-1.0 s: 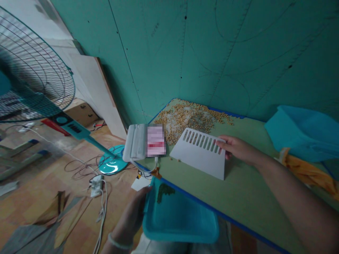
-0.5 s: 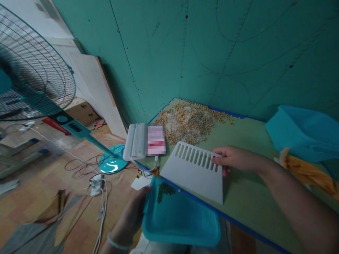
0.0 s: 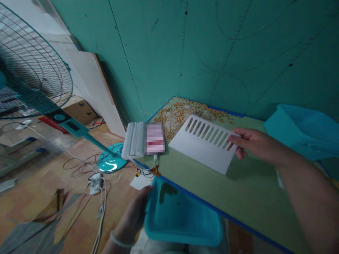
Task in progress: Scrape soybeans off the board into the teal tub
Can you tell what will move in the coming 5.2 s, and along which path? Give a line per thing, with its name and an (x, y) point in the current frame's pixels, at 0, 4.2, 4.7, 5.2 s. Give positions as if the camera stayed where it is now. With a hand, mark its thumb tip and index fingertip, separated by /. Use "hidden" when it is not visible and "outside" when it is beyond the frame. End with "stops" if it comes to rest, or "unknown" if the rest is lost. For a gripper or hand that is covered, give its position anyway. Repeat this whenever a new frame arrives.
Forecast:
white slotted plastic scraper: (204, 143) hidden (238, 142) (233, 146)
teal plastic tub with soybeans: (183, 215) (192, 219) (192, 218) (191, 221)
left hand: (156, 188)/(161, 188) (165, 189)/(160, 172) (165, 189)/(163, 173) (163, 191)/(161, 180)

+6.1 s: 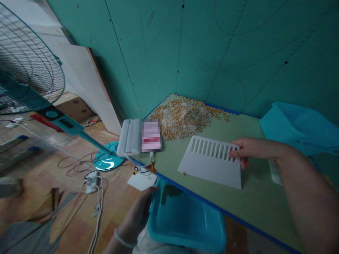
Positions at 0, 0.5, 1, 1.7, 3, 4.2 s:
white slotted plastic scraper: (212, 162) (206, 168) (205, 169) (219, 128) (201, 134) (203, 144)
left hand: (158, 186)/(157, 176) (156, 186)/(154, 176) (157, 186)/(157, 177) (158, 186)/(158, 177) (159, 187)/(158, 175) (158, 185)/(153, 169)
right hand: (227, 157)/(228, 159) (224, 165)/(223, 166) (222, 165)/(222, 167) (235, 133)/(234, 137) (218, 136)/(215, 136) (219, 140)/(221, 144)

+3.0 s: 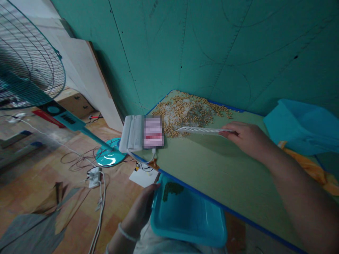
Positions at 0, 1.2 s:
white slotted plastic scraper: (204, 131) (207, 141)
left hand: (161, 184)/(159, 171) (160, 181)/(154, 166)
right hand: (222, 133)/(218, 133) (223, 138)/(225, 141)

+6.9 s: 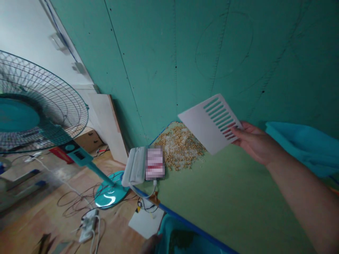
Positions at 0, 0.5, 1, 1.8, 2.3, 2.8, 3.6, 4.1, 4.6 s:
white slotted plastic scraper: (211, 123) (201, 152) (199, 158) (199, 159) (198, 184) (198, 208) (211, 155) (211, 157) (210, 166)
teal plastic tub with soybeans: hidden (192, 244) (192, 244) (196, 251) (197, 253) outside outside outside hidden
right hand: (228, 129)/(224, 127) (212, 149)/(210, 152) (209, 152)/(207, 155) (211, 153)/(209, 156) (207, 174)/(208, 175) (207, 192)/(211, 195) (222, 150)/(220, 152) (220, 152)/(219, 155) (220, 157)/(220, 160)

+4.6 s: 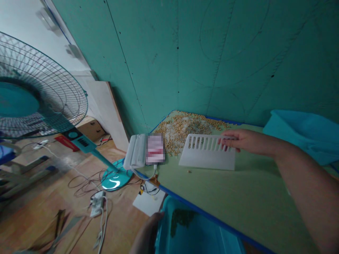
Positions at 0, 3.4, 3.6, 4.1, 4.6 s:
white slotted plastic scraper: (209, 152) (194, 169) (209, 150) hidden hidden
right hand: (219, 143)/(219, 147) (210, 164)/(206, 165) (225, 152)/(216, 149) unknown

